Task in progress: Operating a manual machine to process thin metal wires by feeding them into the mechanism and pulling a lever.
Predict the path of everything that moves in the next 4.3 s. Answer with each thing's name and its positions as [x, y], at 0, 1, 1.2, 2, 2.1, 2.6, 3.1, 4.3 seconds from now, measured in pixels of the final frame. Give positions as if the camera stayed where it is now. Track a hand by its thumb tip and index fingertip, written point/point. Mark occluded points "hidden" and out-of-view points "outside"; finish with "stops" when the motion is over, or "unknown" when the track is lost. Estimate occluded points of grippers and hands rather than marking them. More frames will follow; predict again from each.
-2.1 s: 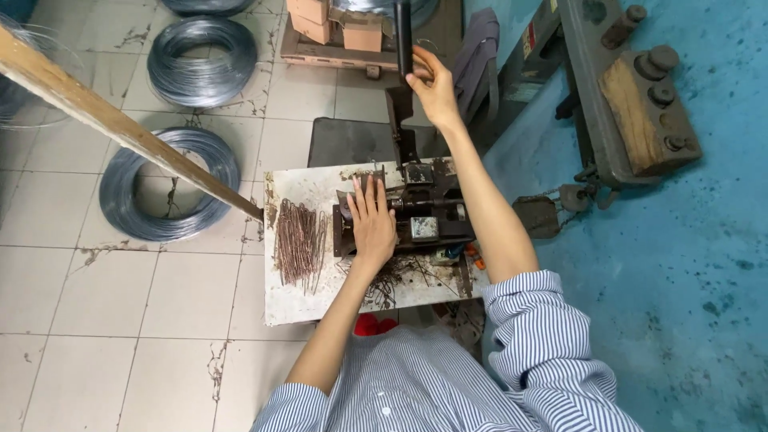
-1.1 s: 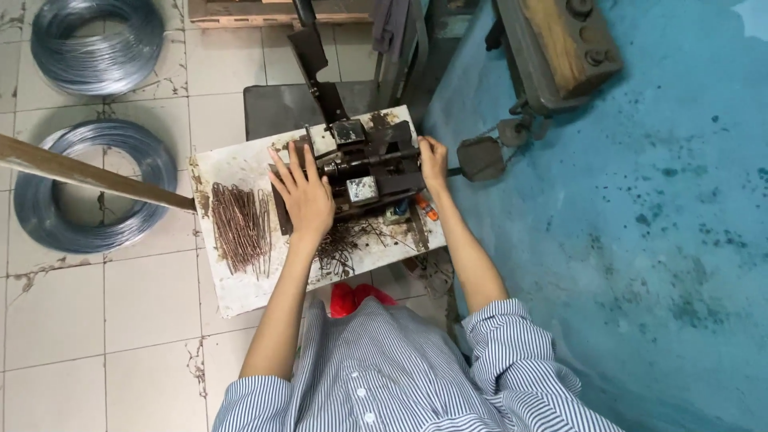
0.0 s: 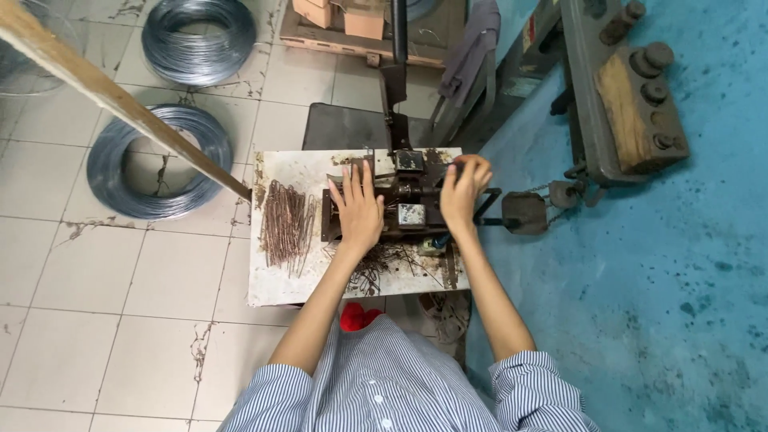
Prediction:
thin copper-colored wire piece: hidden hidden hidden hidden hidden [304, 221] [279, 200] [385, 182]
left hand: [381, 196]/[366, 163] [297, 250]/[288, 237] [296, 248]/[286, 240] [296, 245]/[292, 246] [296, 246]/[291, 248] [294, 247]/[289, 249] [269, 207]/[252, 190] [356, 184]/[355, 183]
right hand: [451, 166]/[456, 164] [314, 240]/[314, 232] [309, 256]/[314, 244] [299, 225]/[305, 226] [299, 220]/[301, 221] [299, 204]/[303, 205] [293, 207]/[290, 204] [420, 182]/[421, 179]

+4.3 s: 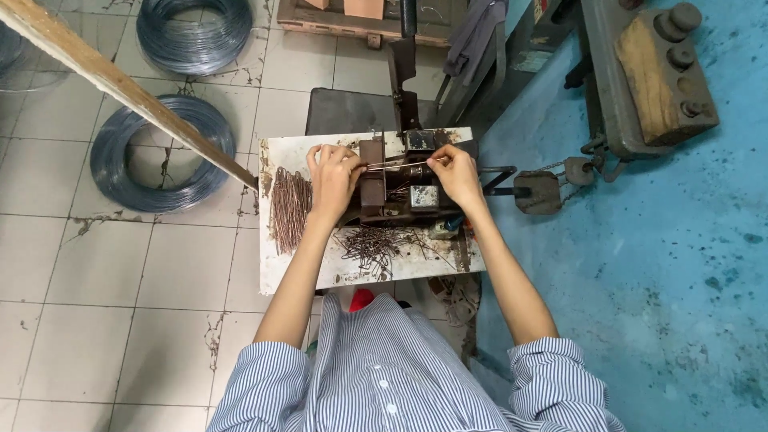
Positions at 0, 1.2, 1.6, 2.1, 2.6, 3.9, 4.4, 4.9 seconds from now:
black crank handle: [499, 180] [499, 180] [499, 180] [499, 180] [499, 180] [502, 182] [503, 182] [488, 142]
thin copper-colored wire piece: [394, 166] [385, 171] [399, 172] [393, 176] [383, 190] stops
left hand: [364, 169]/[362, 168] [339, 175]/[350, 162] [368, 191]/[380, 167] [371, 197]/[380, 169] [369, 195]/[380, 170] [391, 201]/[391, 173] [391, 201]/[381, 159] [392, 200]/[382, 158]
right hand: [430, 165]/[430, 162] [425, 174]/[426, 171] [426, 180]/[426, 179] [412, 194]/[414, 191] [378, 224]/[382, 221] [506, 159]/[499, 169] [492, 164]/[492, 181] [495, 159]/[489, 155]

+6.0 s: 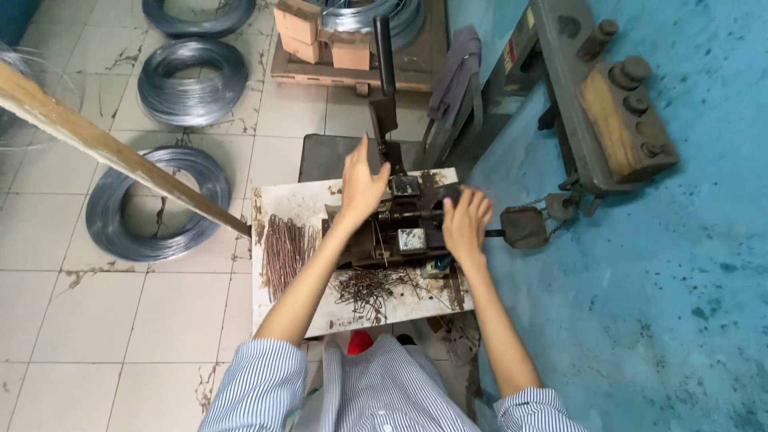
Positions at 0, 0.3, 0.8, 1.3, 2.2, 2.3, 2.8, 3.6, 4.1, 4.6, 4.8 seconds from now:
black clamp lever: [386, 98] [387, 102] [409, 124] [416, 223] [410, 225] [408, 223] [409, 221] stops
black crank handle: [478, 226] [469, 218] [471, 221] [472, 224] [470, 220] [467, 219] [480, 244] [467, 184] [477, 242] [488, 180] [477, 168]
left hand: [389, 165]/[367, 135] [394, 132]/[367, 100] [426, 141]/[395, 103] [468, 274]/[450, 265] [481, 299]/[459, 280] [470, 298]/[455, 277] [469, 292]/[460, 271] [467, 284]/[459, 270] [467, 283]/[467, 244] stops
right hand: [447, 200]/[461, 191] [434, 205]/[446, 194] [436, 204]/[444, 199] [444, 205]/[448, 203] [468, 239]/[476, 222] [471, 244]/[473, 221] [511, 272]/[506, 269] [484, 181]/[475, 149] [495, 288]/[485, 271] [523, 167]/[528, 148] [489, 148]/[496, 118]

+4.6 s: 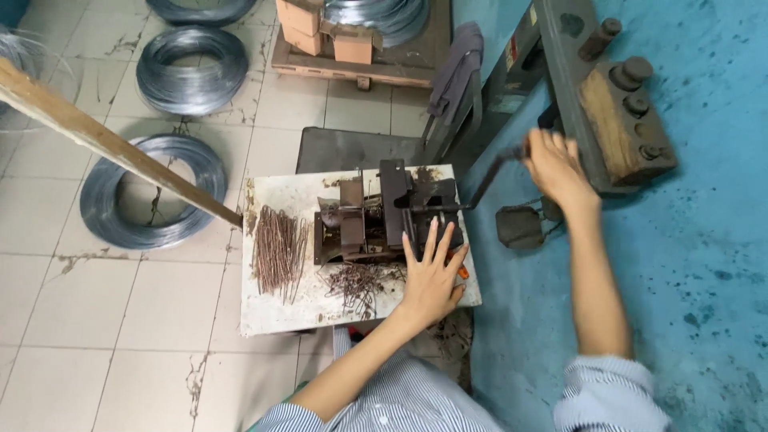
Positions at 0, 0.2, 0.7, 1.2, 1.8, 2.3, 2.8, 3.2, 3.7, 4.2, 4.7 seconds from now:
black crank handle: [487, 179] [477, 166] [469, 218] [490, 232] [475, 167] [468, 205] [480, 243] [492, 185] [467, 183] [471, 230] [491, 219]
right hand: [524, 167]/[530, 147] [490, 146]/[498, 115] [475, 247]/[466, 230] [544, 267]/[530, 253] [499, 140]/[493, 111] [465, 216]/[460, 188] [499, 284]/[501, 281] [535, 175]/[527, 171] [474, 178]/[471, 153] [466, 268]/[474, 265] [526, 252]/[530, 236]

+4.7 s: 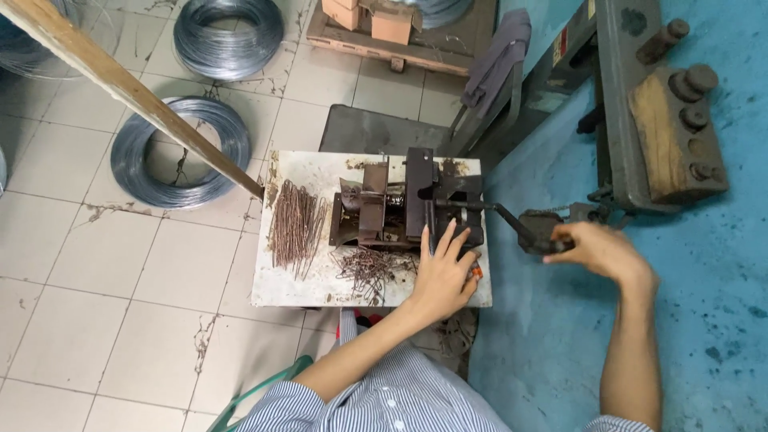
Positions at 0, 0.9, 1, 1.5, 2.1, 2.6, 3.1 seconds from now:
black clamp lever: [428, 208] [429, 207] [429, 208] [428, 208] [429, 208] [430, 208] [433, 234]
black crank handle: [514, 224] [509, 165] [504, 168] [491, 192] [494, 213] [490, 227] [490, 224]
left hand: [475, 277]/[476, 253] [474, 276]/[478, 255] [473, 276]/[477, 256] [471, 276]/[476, 256] [476, 275]/[475, 256] [474, 273]/[472, 252] [434, 229]/[439, 215]
right hand: [546, 263]/[552, 247] [524, 164]/[544, 114] [517, 169]/[532, 116] [488, 191]/[495, 166] [504, 229]/[500, 215] [477, 272]/[492, 250] [436, 272]/[456, 259]

